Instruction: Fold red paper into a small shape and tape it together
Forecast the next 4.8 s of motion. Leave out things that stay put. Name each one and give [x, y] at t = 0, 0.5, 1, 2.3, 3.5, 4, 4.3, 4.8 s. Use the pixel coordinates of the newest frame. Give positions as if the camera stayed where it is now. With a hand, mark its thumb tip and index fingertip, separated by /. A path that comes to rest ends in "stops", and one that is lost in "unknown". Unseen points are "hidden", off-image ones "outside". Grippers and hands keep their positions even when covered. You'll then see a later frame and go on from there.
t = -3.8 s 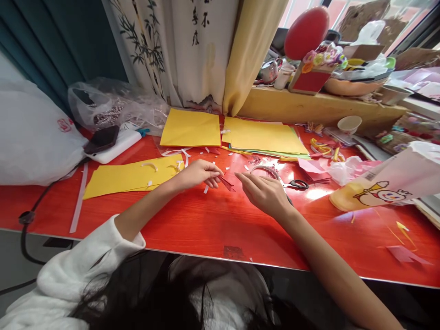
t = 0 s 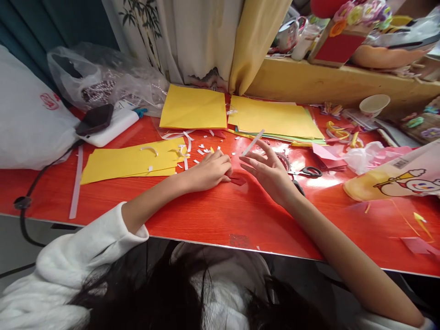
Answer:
folded red paper: [236, 181] [236, 174] [242, 171] [246, 173] [237, 156] [240, 176] [238, 179] [237, 179]
strip of white tape: [252, 143] [251, 142] [263, 148] [265, 132] [262, 148] [242, 173] [238, 177] [238, 176]
left hand: [229, 179]/[226, 177] [235, 165]/[234, 167] [236, 158]/[233, 154] [236, 160]/[244, 165] [238, 157]/[237, 166] [237, 172]/[242, 175] [237, 173]/[244, 177] [236, 174]/[245, 171]
right hand: [250, 163]/[255, 141] [240, 177]/[250, 138] [264, 153]/[266, 156] [251, 162]/[266, 132] [262, 154]/[262, 157] [249, 172]/[250, 176] [244, 174]/[245, 179] [242, 174]/[242, 176]

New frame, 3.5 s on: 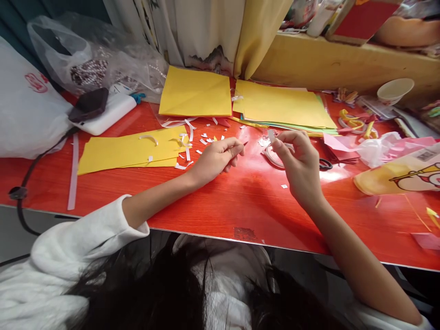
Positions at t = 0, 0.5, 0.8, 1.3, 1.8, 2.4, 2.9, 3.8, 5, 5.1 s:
folded red paper: [243, 145] [246, 167] [242, 170] [241, 170] [241, 167] [240, 174] stops
strip of white tape: [272, 137] [248, 164] [243, 168] [243, 167] [244, 163] [240, 170] [242, 167] [242, 172] stops
left hand: [244, 146]/[242, 156] [242, 162]/[247, 167] [242, 164]/[249, 168] [241, 165]/[250, 162] [245, 164]/[252, 160] [246, 169]/[247, 162] [237, 165]/[245, 157] [238, 172]/[246, 162] stops
right hand: [272, 143]/[272, 146] [255, 162]/[256, 167] [251, 165]/[251, 171] [248, 165]/[248, 167] [251, 160]/[253, 162] [242, 168]/[245, 172] [244, 165]/[246, 170] [242, 169]/[245, 172] stops

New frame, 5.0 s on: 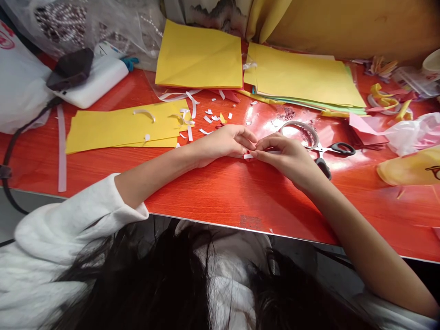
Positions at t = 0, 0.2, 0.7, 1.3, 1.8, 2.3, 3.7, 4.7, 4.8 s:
folded red paper: [247, 154] [247, 154] [251, 153] [260, 143] [259, 143] [258, 149] [263, 139] [258, 148] [258, 148]
strip of white tape: [248, 156] [249, 156] [256, 155] [268, 135] [269, 135] [266, 140] [259, 145] stops
left hand: [247, 156]/[257, 145] [249, 157]/[257, 146] [246, 159]/[258, 147] [249, 148]/[259, 133] [263, 135]/[265, 138] [259, 145]/[260, 142] [261, 151]/[258, 153] [253, 154]/[257, 148] [254, 154]/[257, 148]
right hand: [251, 153]/[255, 155] [251, 153]/[256, 155] [259, 143]/[266, 161] [291, 116]/[277, 122] [267, 137]/[267, 142] [262, 139]/[263, 146] [258, 146]/[259, 153] [254, 149]/[256, 156] [254, 148]/[256, 156]

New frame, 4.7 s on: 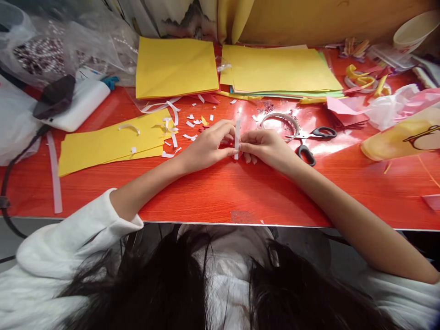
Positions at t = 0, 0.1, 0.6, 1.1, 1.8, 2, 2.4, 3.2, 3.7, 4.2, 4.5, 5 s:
left hand: [236, 151]/[238, 146] [237, 152]/[238, 145] [238, 151]/[237, 144] [236, 149]/[237, 141] [237, 149]/[246, 124] [237, 148]/[241, 131] [235, 138]/[234, 133] [234, 130]/[235, 131] [232, 127]/[231, 131] [235, 137]/[233, 137] [236, 137]/[237, 134] [236, 137]/[237, 137]
right hand: [235, 146]/[238, 153] [235, 146]/[238, 153] [235, 144]/[239, 157] [237, 142]/[238, 157] [235, 139]/[239, 155] [235, 138]/[239, 153] [234, 144]/[233, 152] [233, 144]/[237, 156] [234, 138]/[235, 153] [234, 144]/[231, 152] stops

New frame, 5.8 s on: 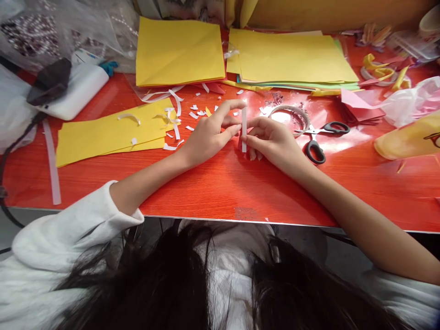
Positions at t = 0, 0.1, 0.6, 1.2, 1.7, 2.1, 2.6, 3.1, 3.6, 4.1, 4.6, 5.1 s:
folded red paper: [241, 142] [241, 141] [243, 143] [252, 143] [245, 145] [244, 144] [244, 143] [242, 143] [238, 138] [239, 136] [241, 140] [245, 129]
strip of white tape: [244, 130] [243, 134] [244, 141] [250, 137] [245, 141] [244, 137] [243, 134] [243, 135] [240, 131] [243, 124] [241, 133] [240, 120]
left hand: [241, 128]/[249, 111] [242, 126]/[245, 118] [242, 124]/[240, 127] [250, 127]/[243, 132] [245, 134]/[241, 129] [241, 131]/[238, 126] [242, 132]/[239, 124] [245, 128]/[237, 130] [246, 120]/[236, 128] [247, 122]/[237, 126] [245, 111]/[237, 130] [249, 140]/[242, 144]
right hand: [240, 137]/[239, 134] [239, 138]/[238, 133] [245, 129]/[239, 130] [248, 127]/[242, 129] [239, 138]/[234, 124] [238, 137]/[238, 121] [239, 135]/[239, 122] [238, 138]/[240, 124] [235, 148]/[233, 130] [235, 150]/[246, 157] [242, 157]/[249, 161] [250, 144]/[256, 151]

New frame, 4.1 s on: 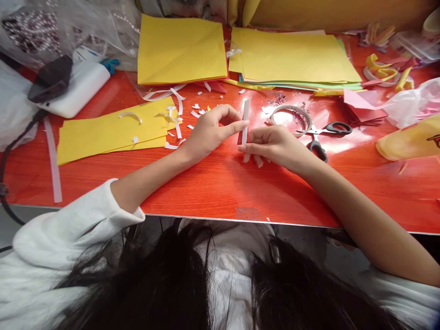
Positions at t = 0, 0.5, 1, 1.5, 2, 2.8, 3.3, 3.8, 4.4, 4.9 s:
folded red paper: [241, 136] [244, 140] [247, 128] [241, 128] [254, 130] [217, 69] [200, 36] [206, 47] [213, 64] [251, 75]
strip of white tape: [245, 124] [244, 132] [243, 120] [238, 119] [238, 113] [239, 100] [229, 86] [230, 94] [245, 93] [294, 45]
black-handled scissors: [318, 134] [318, 134] [318, 134] [318, 134] [318, 134] [318, 134] [318, 134] [320, 140] [324, 158] [299, 168]
left hand: [250, 121]/[239, 126] [248, 110]/[239, 130] [252, 139]/[244, 144] [249, 129]/[246, 139] [251, 131]/[250, 139] [234, 68]/[231, 87] [222, 32]/[213, 49] [231, 55]/[218, 67] [220, 35]/[222, 70] [245, 80]/[220, 87]
right hand: [237, 149]/[248, 156] [243, 157]/[251, 160] [252, 144]/[257, 150] [240, 149]/[250, 152] [269, 107]/[259, 120] [267, 134]/[259, 126] [323, 155]/[329, 130] unknown

